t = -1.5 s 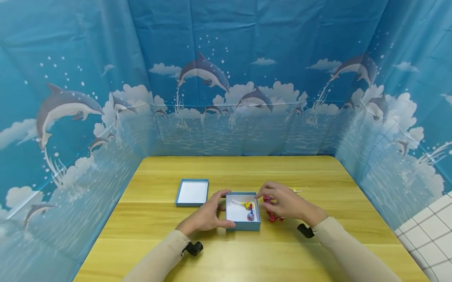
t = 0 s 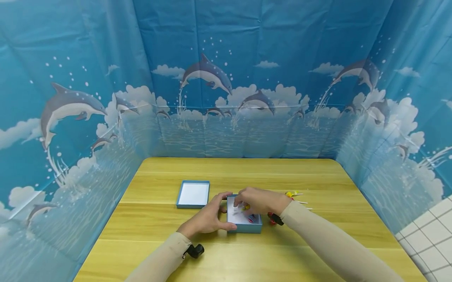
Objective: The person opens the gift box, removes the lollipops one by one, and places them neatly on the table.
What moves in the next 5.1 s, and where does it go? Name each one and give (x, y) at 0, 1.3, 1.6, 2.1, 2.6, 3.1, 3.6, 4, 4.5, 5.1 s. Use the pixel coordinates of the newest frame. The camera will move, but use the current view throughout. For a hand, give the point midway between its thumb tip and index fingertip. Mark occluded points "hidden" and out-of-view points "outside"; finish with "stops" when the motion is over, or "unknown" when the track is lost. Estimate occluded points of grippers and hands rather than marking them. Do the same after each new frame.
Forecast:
red and yellow lollipop: (246, 208) (244, 211) (244, 208) (244, 208) (246, 207) (250, 204) (255, 202) (259, 200) (265, 198) (273, 196)
right hand: (246, 211) (248, 217) (247, 214) (248, 211) (250, 209) (254, 207) (258, 204) (263, 202) (270, 200) (278, 198)

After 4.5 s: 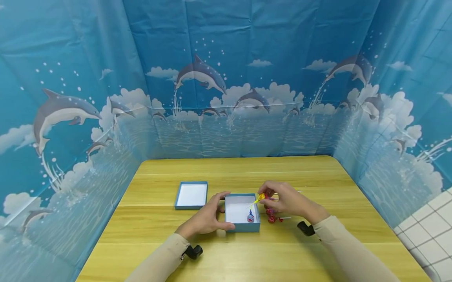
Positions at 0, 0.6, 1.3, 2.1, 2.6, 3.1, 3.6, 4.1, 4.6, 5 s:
red and yellow lollipop: (262, 197) (270, 194) (281, 190) (292, 200) (295, 208) (295, 212) (293, 212) (291, 211) hidden hidden
right hand: (267, 199) (274, 196) (283, 192) (296, 202) (300, 210) (300, 214) (299, 214) (299, 212) (292, 208) (275, 208)

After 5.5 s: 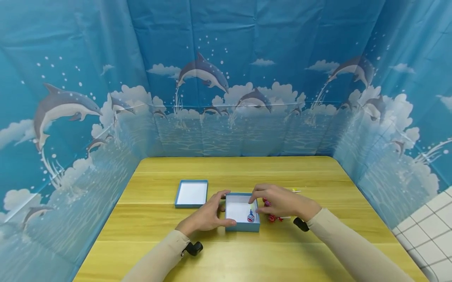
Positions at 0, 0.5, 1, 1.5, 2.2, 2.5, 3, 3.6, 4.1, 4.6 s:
blue-wrapped lollipop: (251, 216) (251, 216) (250, 216) (244, 213) (240, 210) (240, 208) (241, 206) (246, 206) (253, 206) (259, 208)
right hand: (260, 208) (253, 216) (253, 221) (249, 218) (245, 213) (244, 212) (245, 209) (249, 209) (256, 209) (262, 211)

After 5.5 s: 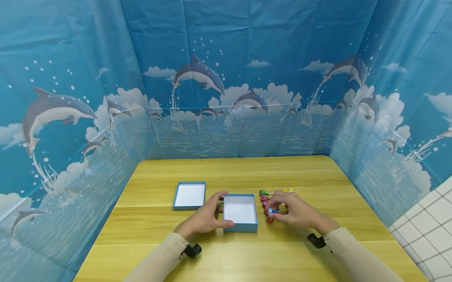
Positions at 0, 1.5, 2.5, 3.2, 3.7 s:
blue-wrapped lollipop: (273, 211) (298, 216) (295, 218) stops
right hand: (274, 213) (300, 216) stops

